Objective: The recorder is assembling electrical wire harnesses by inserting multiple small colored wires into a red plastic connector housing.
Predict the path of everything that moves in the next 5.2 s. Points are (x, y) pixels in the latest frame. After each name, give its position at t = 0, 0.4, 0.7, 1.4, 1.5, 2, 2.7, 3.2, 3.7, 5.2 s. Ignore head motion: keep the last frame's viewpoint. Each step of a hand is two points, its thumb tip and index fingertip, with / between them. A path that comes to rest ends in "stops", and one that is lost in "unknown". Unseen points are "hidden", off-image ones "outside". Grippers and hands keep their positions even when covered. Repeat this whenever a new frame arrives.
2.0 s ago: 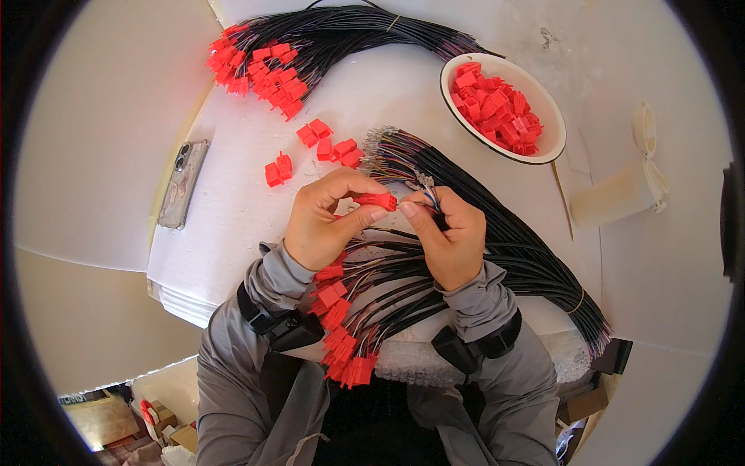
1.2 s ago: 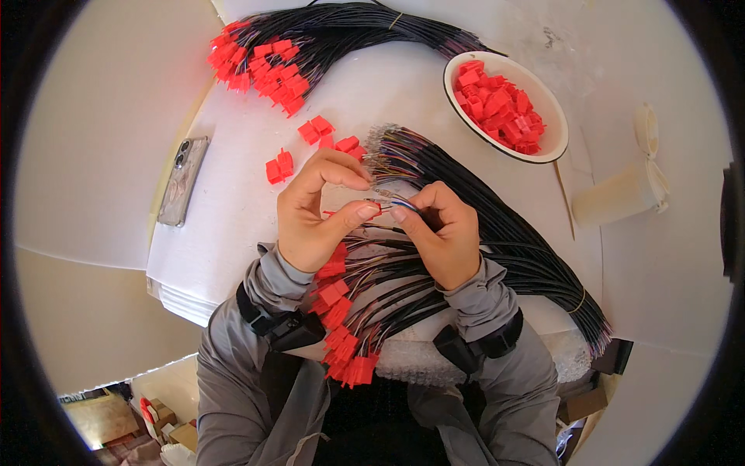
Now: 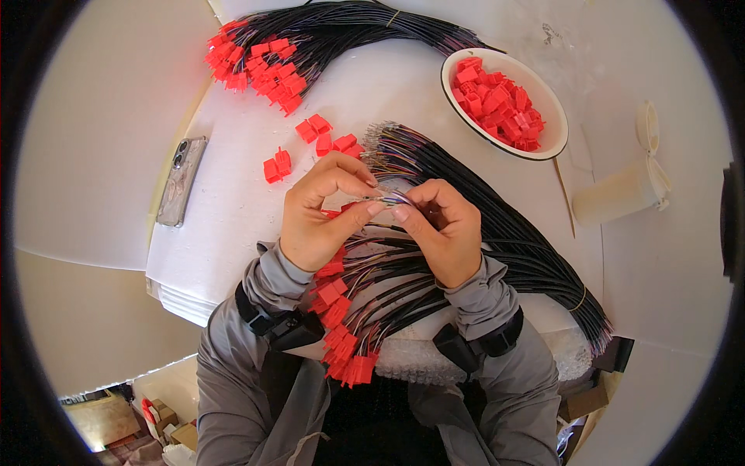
red plastic connector housing: (353, 207) (375, 212) (376, 198) (369, 189) (369, 189) (370, 193) (374, 196) (372, 202) (373, 200) (349, 199)
black cable with colored wires: (410, 203) (425, 203) (436, 197) (432, 197) (429, 197) (427, 198) (431, 200) (425, 206) (427, 204) (399, 199)
left hand: (372, 209)/(368, 196) (384, 218)/(382, 202) (382, 213)/(378, 191) (376, 199)/(376, 183) (376, 199)/(376, 183) (376, 202)/(377, 185) (379, 206)/(379, 189) (380, 214)/(380, 193) (381, 211)/(379, 193) (366, 195)/(367, 179)
right hand: (397, 211)/(404, 207) (400, 211)/(405, 205) (419, 197)/(425, 197) (419, 196)/(429, 196) (417, 196)/(427, 196) (413, 199)/(416, 196) (413, 201)/(413, 197) (409, 208)/(410, 203) (406, 207)/(408, 202) (409, 198)/(410, 199)

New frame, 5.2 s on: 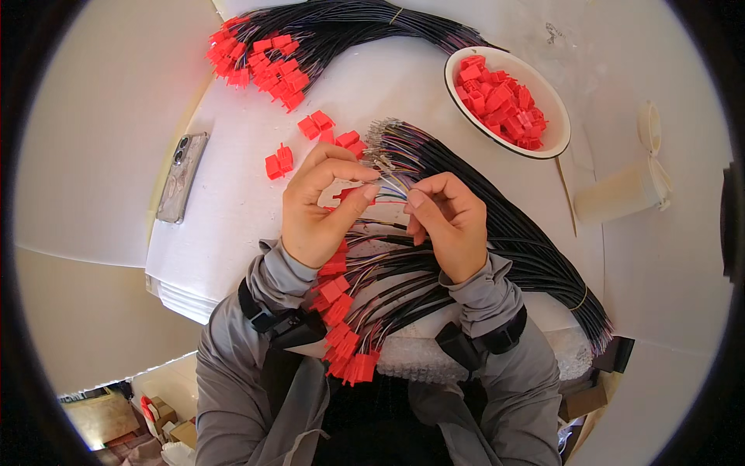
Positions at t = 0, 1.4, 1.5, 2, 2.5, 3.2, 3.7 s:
red plastic connector housing: (352, 196) (338, 206) (338, 206) (349, 196) (350, 195) (364, 203) (364, 205)
right hand: (413, 195)/(413, 196) (410, 196)/(409, 198) (411, 196)/(409, 197) (416, 195)/(412, 195) (415, 194)/(413, 195) (407, 200)/(408, 200) (398, 207)/(403, 201)

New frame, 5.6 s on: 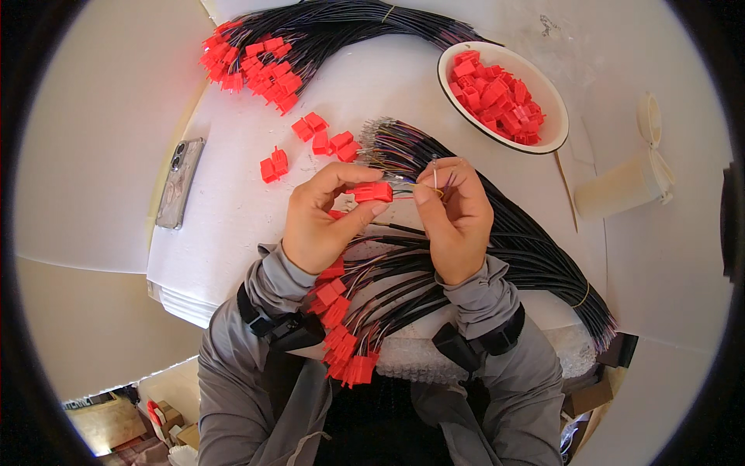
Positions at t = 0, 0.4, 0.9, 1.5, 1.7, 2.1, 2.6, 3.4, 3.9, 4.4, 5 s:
black cable with colored wires: (412, 192) (407, 191) (406, 196) (407, 201) (406, 201) (401, 200) (397, 201) (399, 206) (410, 207) (412, 203) (406, 201)
left hand: (380, 207)/(376, 174) (377, 205)/(374, 174) (369, 201)/(373, 189) (368, 194)/(369, 168) (368, 192)/(369, 167) (366, 195)/(369, 168) (369, 204)/(369, 178) (372, 213)/(373, 186) (376, 212)/(381, 194) (374, 212)/(374, 195) (371, 200)/(371, 177)
right hand: (416, 192)/(425, 187) (414, 195)/(426, 189) (418, 191)/(424, 189) (416, 195)/(424, 195) (414, 196)/(425, 195) (409, 198)/(416, 198) (403, 200)/(409, 197) (400, 205)/(406, 202) (401, 212)/(411, 205) (401, 208)/(409, 204) (413, 199)/(426, 194)

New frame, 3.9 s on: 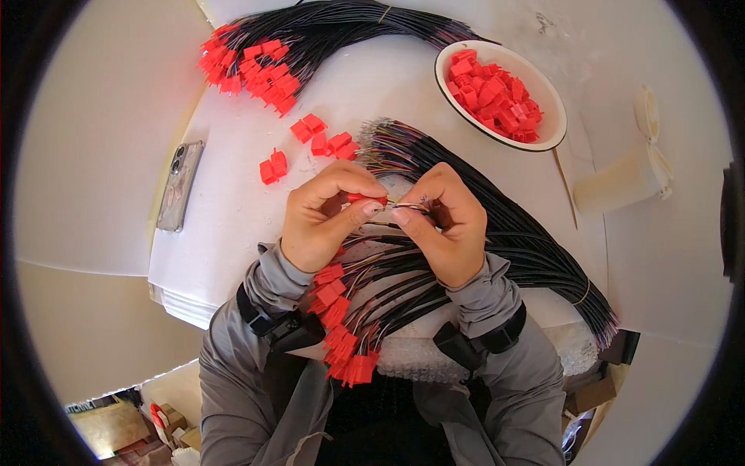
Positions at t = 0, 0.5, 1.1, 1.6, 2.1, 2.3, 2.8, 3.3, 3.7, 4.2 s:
black cable with colored wires: (410, 206) (411, 202) (406, 200) (411, 197) (413, 199) (411, 202) (410, 211) (405, 195) (414, 191) (406, 192)
left hand: (376, 212)/(380, 194) (374, 211)/(374, 195) (370, 200)/(371, 177) (370, 201)/(371, 178) (372, 203)/(373, 182) (374, 206)/(375, 185) (377, 216)/(379, 198) (368, 199)/(366, 184) (367, 195)/(366, 180) (365, 192)/(367, 175)
right hand: (400, 211)/(411, 204) (400, 208)/(409, 204) (412, 198)/(425, 193) (403, 201)/(414, 196) (404, 202)/(411, 197) (402, 205)/(406, 198) (398, 216)/(408, 212) (413, 195)/(418, 187) (424, 184)/(424, 178) (411, 202)/(417, 192)

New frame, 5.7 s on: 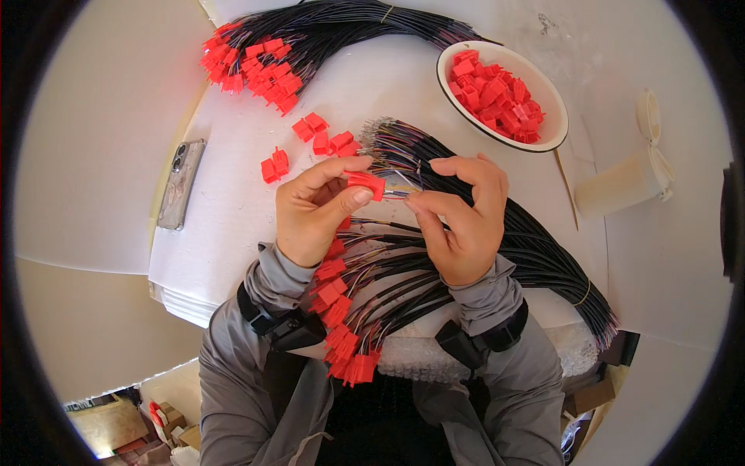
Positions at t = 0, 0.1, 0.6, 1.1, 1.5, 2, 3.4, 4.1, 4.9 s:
black cable with colored wires: (407, 195) (406, 195) (406, 198) (405, 200) (425, 199) (415, 197) (422, 197) (426, 201) (430, 206)
left hand: (365, 193)/(365, 163) (367, 195)/(367, 162) (371, 199)/(373, 163) (375, 201)/(376, 166) (371, 198)/(371, 169) (373, 198)/(372, 174) (370, 195)/(369, 169) (373, 205)/(376, 178) (377, 209)/(379, 182)

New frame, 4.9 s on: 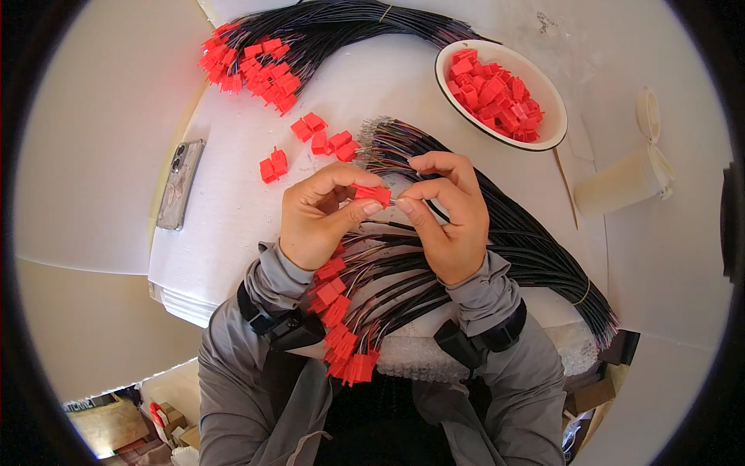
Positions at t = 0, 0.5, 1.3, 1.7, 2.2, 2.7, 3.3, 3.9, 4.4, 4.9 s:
red plastic connector housing: (372, 195) (372, 193) (369, 189) (367, 188) (370, 191) (375, 200) (376, 199) (354, 176) (358, 180) (364, 190)
black cable with colored wires: (428, 205) (424, 196) (412, 194) (409, 195) (425, 202) (436, 208) (435, 206) (404, 194) (414, 200) (400, 199)
left hand: (376, 208)/(377, 181) (371, 205)/(375, 181) (370, 199)/(373, 175) (367, 197)/(368, 170) (369, 201)/(372, 175) (377, 214)/(380, 186) (375, 213)/(378, 185) (352, 181)/(350, 160) (355, 186)/(355, 164) (359, 196)/(361, 171)
right hand: (407, 202)/(411, 196) (430, 189)/(431, 181) (417, 188)/(434, 188) (418, 191)/(438, 192) (411, 197)/(433, 195) (406, 204)/(428, 202) (407, 205)/(421, 198) (410, 198)/(404, 184) (406, 202)/(403, 185) (405, 204)/(407, 198)

